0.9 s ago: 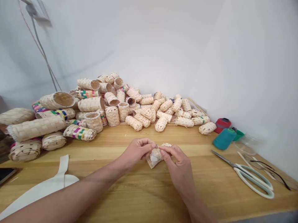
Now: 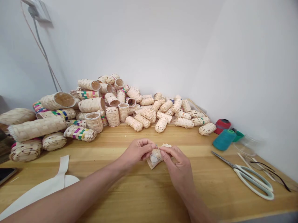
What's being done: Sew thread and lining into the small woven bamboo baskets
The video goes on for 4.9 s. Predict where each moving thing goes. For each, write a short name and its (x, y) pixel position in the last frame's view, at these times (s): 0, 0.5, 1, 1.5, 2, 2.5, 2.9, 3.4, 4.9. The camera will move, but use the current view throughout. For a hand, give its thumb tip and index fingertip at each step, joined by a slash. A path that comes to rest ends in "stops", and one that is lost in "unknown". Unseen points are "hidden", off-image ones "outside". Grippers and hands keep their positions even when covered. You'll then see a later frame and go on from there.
left hand: (159, 144)/(154, 151) (159, 146)/(155, 151) (162, 150)/(157, 157) (161, 146)/(159, 145) (161, 148)/(159, 149) (161, 147)/(158, 150) (160, 145)/(157, 148) (160, 144)/(156, 148) (160, 149)/(159, 152)
right hand: (163, 151)/(158, 150) (163, 151)/(158, 150) (163, 152)/(159, 154) (164, 151)/(160, 152) (163, 151)/(159, 152) (163, 152)/(159, 154) (167, 147)/(165, 150) (166, 149)/(163, 151) (166, 150)/(163, 155)

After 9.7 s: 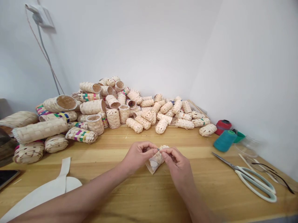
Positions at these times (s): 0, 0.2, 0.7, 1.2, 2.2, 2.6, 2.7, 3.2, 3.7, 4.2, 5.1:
left hand: (160, 150)/(159, 152) (161, 152)/(160, 154) (161, 149)/(161, 149) (160, 149)/(160, 151) (163, 150)/(159, 154) (161, 153)/(160, 156) (161, 153)/(160, 157) (160, 154)/(162, 158) (160, 150)/(158, 153) stops
right hand: (164, 152)/(160, 154) (163, 152)/(160, 157) (163, 151)/(161, 154) (162, 152)/(160, 155) (166, 144)/(162, 150) (167, 149)/(164, 150) (167, 149)/(164, 149) (168, 152)/(164, 151) (168, 152)/(164, 150) (164, 154)/(158, 150) (164, 154)/(157, 149)

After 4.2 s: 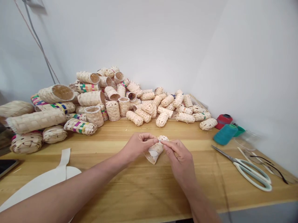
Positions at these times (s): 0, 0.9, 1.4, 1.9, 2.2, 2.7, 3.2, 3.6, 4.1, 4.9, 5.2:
left hand: (161, 140)/(159, 144) (162, 140)/(159, 145) (162, 140)/(158, 144) (162, 140)/(158, 145) (164, 142)/(159, 146) (165, 141)/(163, 143) (164, 144)/(163, 146) (163, 144)/(163, 144) (162, 146)/(161, 150) (163, 140)/(157, 146) (162, 140)/(157, 146)
right hand: (166, 146)/(159, 142) (165, 146)/(158, 141) (165, 147)/(158, 141) (165, 146)/(158, 142) (165, 146)/(160, 148) (165, 145)/(162, 147) (168, 142)/(165, 144) (167, 144)/(166, 147) (168, 144)/(165, 144) (164, 147)/(160, 142) (164, 146)/(160, 142)

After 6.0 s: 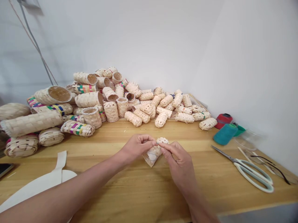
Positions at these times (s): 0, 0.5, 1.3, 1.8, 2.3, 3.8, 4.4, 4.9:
left hand: (161, 142)/(156, 148) (161, 142)/(155, 147) (162, 145)/(158, 151) (162, 143)/(161, 145) (164, 148)/(160, 151) (161, 150)/(160, 154) (165, 149)/(163, 154) (167, 152)/(160, 155)
right hand: (164, 149)/(157, 144) (163, 148)/(157, 144) (163, 148)/(160, 152) (163, 147)/(161, 151) (162, 148)/(161, 152) (162, 148)/(162, 154) (165, 148)/(164, 153) (162, 150)/(163, 155)

